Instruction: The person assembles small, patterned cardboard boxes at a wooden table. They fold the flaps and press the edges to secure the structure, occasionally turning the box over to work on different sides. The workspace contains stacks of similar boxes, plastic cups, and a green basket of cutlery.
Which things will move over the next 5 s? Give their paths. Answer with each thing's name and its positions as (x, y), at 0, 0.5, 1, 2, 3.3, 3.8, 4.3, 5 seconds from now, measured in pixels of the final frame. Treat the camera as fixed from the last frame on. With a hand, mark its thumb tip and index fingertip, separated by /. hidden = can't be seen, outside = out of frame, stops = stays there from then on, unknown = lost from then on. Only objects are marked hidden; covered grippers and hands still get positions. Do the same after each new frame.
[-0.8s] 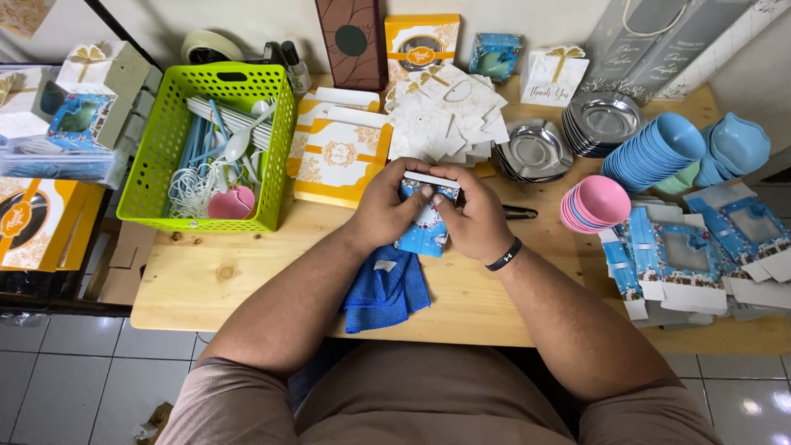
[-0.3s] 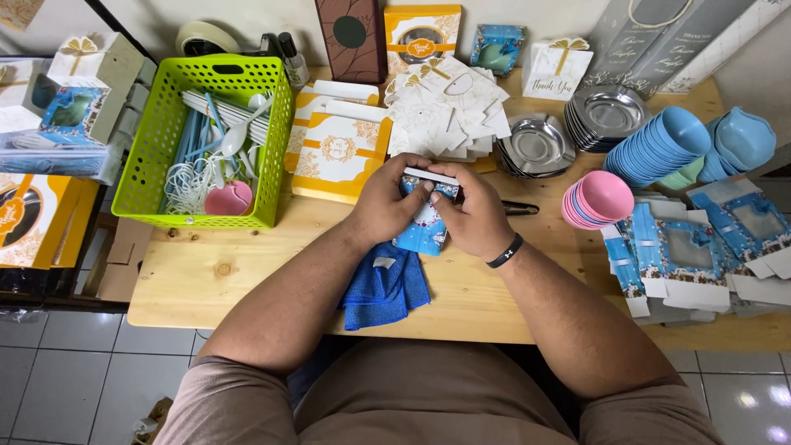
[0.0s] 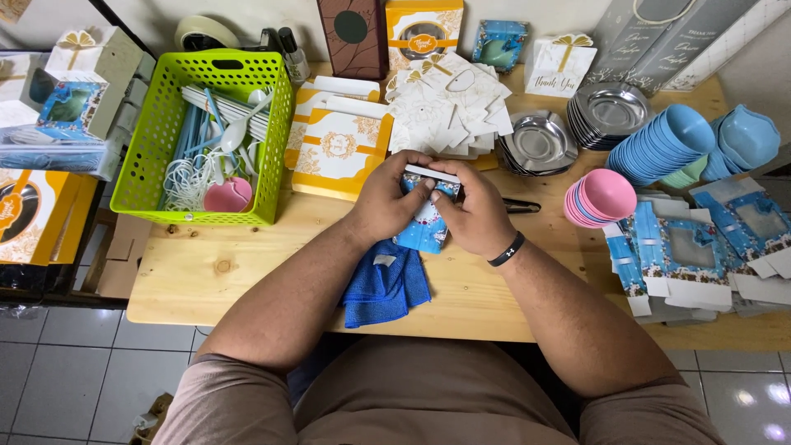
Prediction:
right hand: (436, 191)/(433, 162) (431, 200)/(430, 164) (431, 200)/(430, 165) (430, 202)/(429, 166) (428, 207)/(430, 170) stops

